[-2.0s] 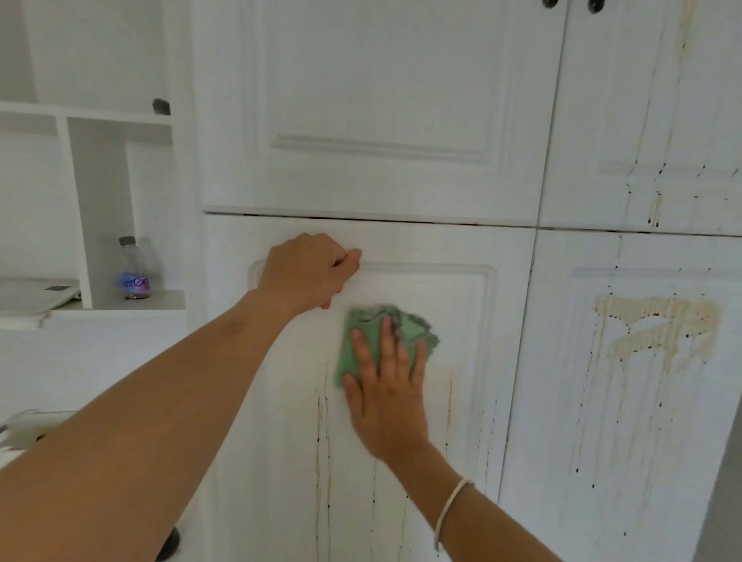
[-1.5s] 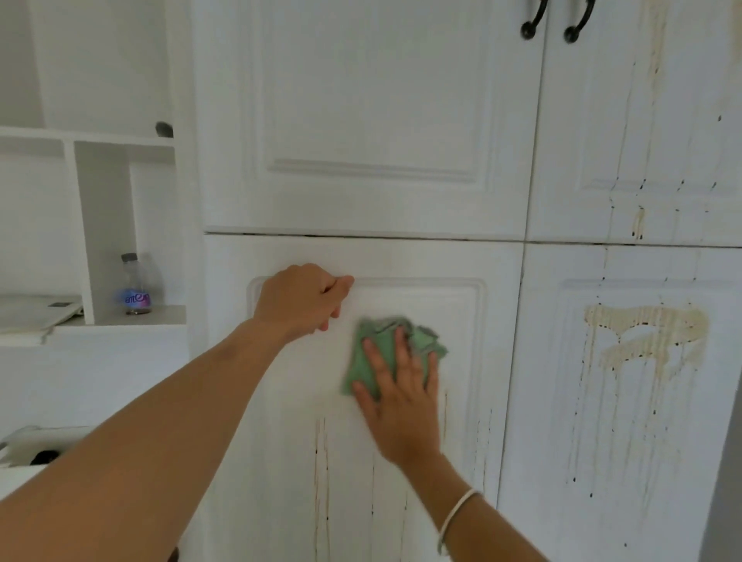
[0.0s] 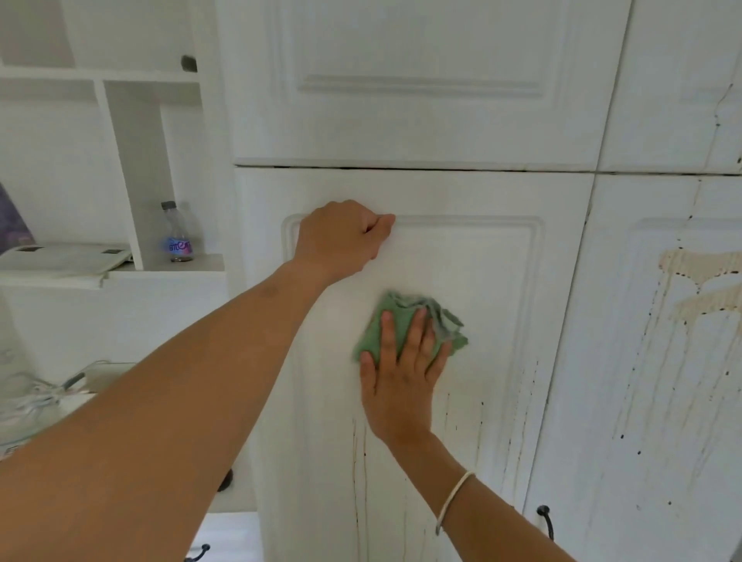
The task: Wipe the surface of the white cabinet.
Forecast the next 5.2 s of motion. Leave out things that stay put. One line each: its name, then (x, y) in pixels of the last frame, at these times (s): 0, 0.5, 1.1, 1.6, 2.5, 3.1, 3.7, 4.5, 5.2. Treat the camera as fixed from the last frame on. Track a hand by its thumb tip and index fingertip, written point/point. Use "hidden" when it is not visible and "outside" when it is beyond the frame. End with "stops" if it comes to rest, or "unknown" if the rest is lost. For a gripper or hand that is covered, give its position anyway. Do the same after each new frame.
green cleaning cloth: (407, 330) (428, 321) (357, 380) (545, 316) (453, 373) (372, 327) (418, 303) (415, 414) (454, 393)
left hand: (387, 208)/(371, 253) (386, 210)/(369, 254) (390, 210)/(365, 247) (388, 209)/(359, 244) (386, 213)/(358, 251) (387, 211)/(363, 250) (389, 215)/(358, 251) (391, 227)/(376, 270) (394, 342)/(389, 345)
right hand: (371, 348)/(397, 307) (396, 348)/(404, 303) (360, 408)/(337, 378) (507, 334)/(537, 295) (415, 382)/(455, 356) (363, 360)/(350, 319) (383, 330)/(394, 284) (422, 385)/(408, 370) (444, 344)/(427, 360)

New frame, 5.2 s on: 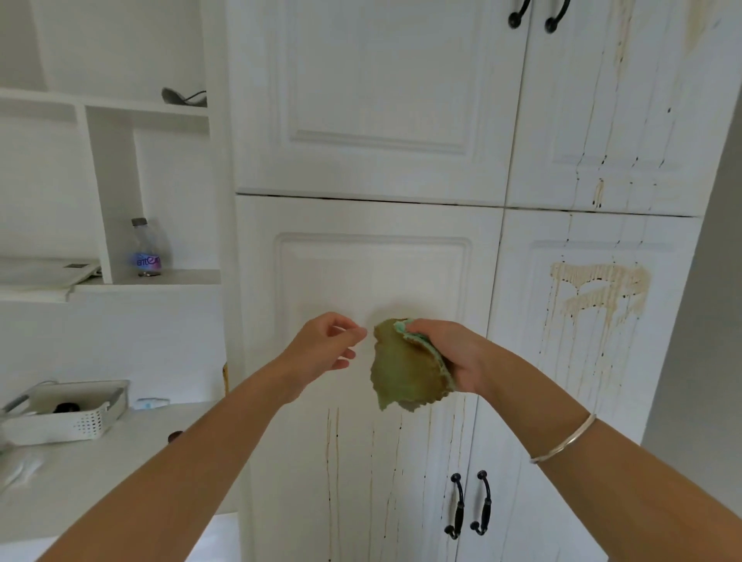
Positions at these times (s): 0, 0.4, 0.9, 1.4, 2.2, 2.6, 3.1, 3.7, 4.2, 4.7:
green cleaning cloth: (409, 364) (390, 367) (410, 386) (400, 389) (378, 399) (368, 326) (318, 262) (320, 248) (319, 320) (361, 308)
left hand: (365, 329)/(361, 333) (375, 351)/(376, 350) (405, 340)/(418, 338) (389, 342)/(391, 343) (381, 344)/(378, 350) (310, 321)/(301, 334) (266, 271)/(276, 304) (271, 266)/(264, 307) (281, 323)/(279, 360) (315, 311)/(302, 338)
right hand: (402, 328)/(390, 341) (404, 356)/(384, 330) (402, 308)/(403, 292) (386, 364)/(381, 353) (358, 365)/(355, 372) (378, 292)/(373, 309) (298, 290)/(304, 248) (308, 276)/(300, 240) (297, 346)/(294, 310) (351, 324)/(353, 292)

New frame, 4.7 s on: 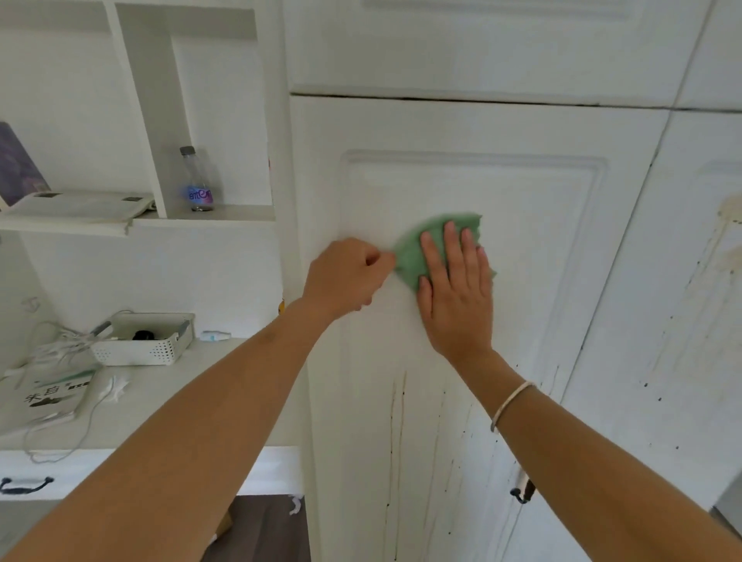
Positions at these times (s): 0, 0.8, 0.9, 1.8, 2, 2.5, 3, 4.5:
green cleaning cloth: (444, 253) (502, 307) (528, 307) (559, 364) (556, 381) (554, 359) (506, 401) (482, 407)
left hand: (388, 255)/(371, 286) (384, 264)/(376, 293) (384, 264)/(378, 293) (384, 264)/(378, 294) (385, 264)/(381, 294) (384, 264)/(380, 294) (387, 264)/(381, 294) (401, 312)/(388, 337)
right hand: (429, 272)/(434, 231) (484, 323)/(510, 288) (511, 323)/(542, 291) (541, 370)/(576, 359) (536, 382)/(573, 376) (535, 366)/(570, 352) (488, 399)/(508, 399) (468, 396)/(499, 408)

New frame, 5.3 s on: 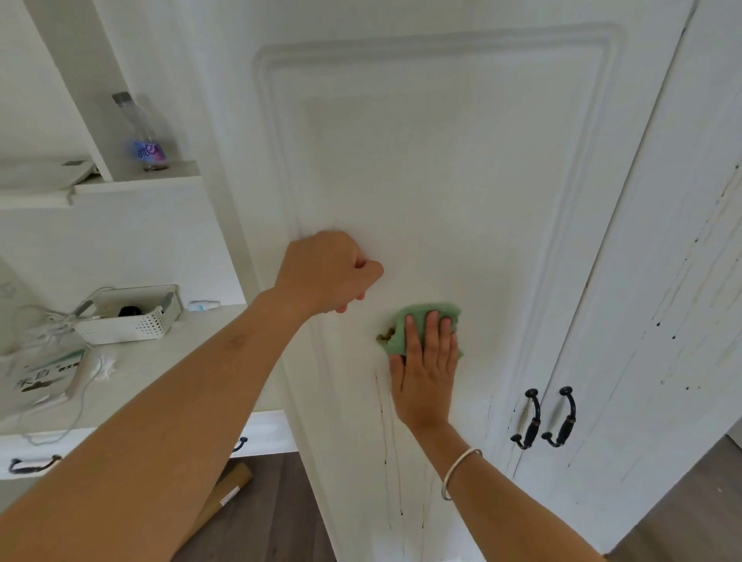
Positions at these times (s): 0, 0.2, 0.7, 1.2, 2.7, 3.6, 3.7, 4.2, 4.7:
green cleaning cloth: (421, 333) (456, 329) (407, 354) (423, 344) (484, 390) (507, 414) (515, 399) (509, 399) (362, 435)
left hand: (369, 262)/(358, 294) (368, 262)/(357, 293) (369, 262)/(357, 293) (378, 346)/(349, 366) (372, 381)/(346, 392) (375, 397)/(362, 419) (377, 395)/(363, 418) (376, 396)/(357, 421) (379, 400)/(361, 414)
right hand: (403, 346)/(421, 311) (430, 342)/(456, 309) (399, 369)/(393, 337) (403, 366)/(397, 332) (474, 388)/(515, 383) (492, 420)/(527, 405) (502, 406)/(542, 392) (495, 398)/(540, 398) (358, 451)/(345, 432)

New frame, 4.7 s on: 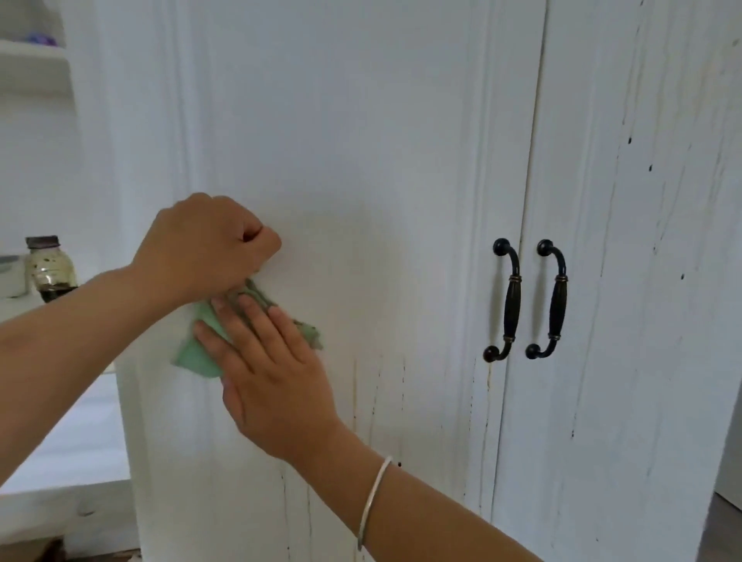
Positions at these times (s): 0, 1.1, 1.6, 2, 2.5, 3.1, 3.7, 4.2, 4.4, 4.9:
green cleaning cloth: (241, 333) (372, 366) (437, 385) (466, 395) (470, 403) (409, 448) (360, 397) (332, 433) (305, 488) (397, 498)
left hand: (270, 221)/(238, 257) (249, 347)/(240, 378) (267, 391)/(254, 428) (310, 376)/(294, 407) (313, 381)/(287, 404) (288, 401)/(266, 422) (252, 423)/(229, 446) (234, 435)/(206, 480) (261, 475)/(237, 505) (263, 497)/(251, 533)
right hand: (232, 366)/(210, 317) (342, 386)/(357, 339) (418, 401)/(436, 354) (447, 398)/(487, 365) (457, 413)/(483, 370) (384, 474)/(393, 425) (337, 421)/(346, 375) (317, 454)/(324, 405) (281, 519)/(279, 475) (375, 514)/(383, 466)

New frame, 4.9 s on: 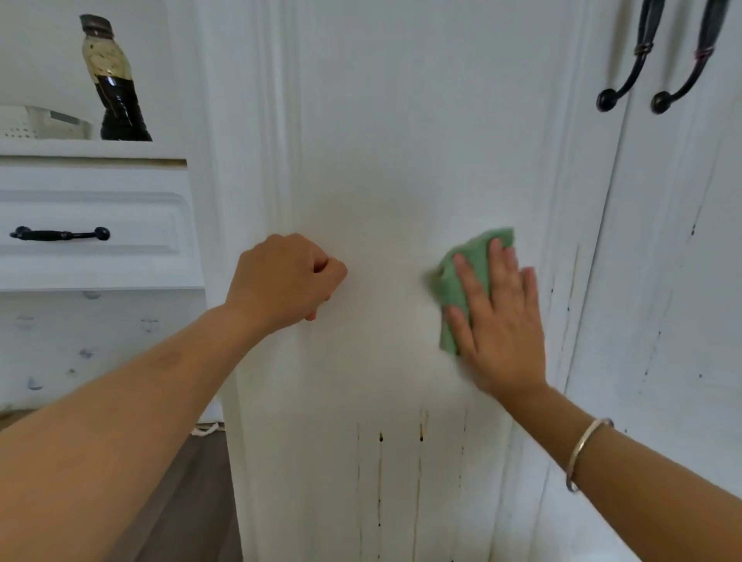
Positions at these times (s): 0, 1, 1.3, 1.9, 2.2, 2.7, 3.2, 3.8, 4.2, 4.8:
green cleaning cloth: (478, 284) (528, 326) (542, 332) (541, 359) (545, 343) (520, 455) (539, 352) (501, 384) (327, 462) (447, 394)
left hand: (332, 258)/(320, 295) (469, 249)/(436, 271) (454, 247)/(428, 277) (457, 254)/(426, 271) (459, 259)/(422, 281) (442, 302)/(410, 318) (438, 303)/(411, 322) (403, 299)/(374, 317) (364, 296)/(334, 324) (367, 296)/(337, 320)
right hand: (451, 302)/(461, 252) (512, 338)/(538, 297) (520, 347)/(539, 300) (520, 377)/(552, 335) (525, 364)/(543, 316) (500, 479)/(513, 430) (518, 374)/(542, 325) (478, 410)/(493, 356) (346, 482)/(300, 454) (427, 393)/(465, 366)

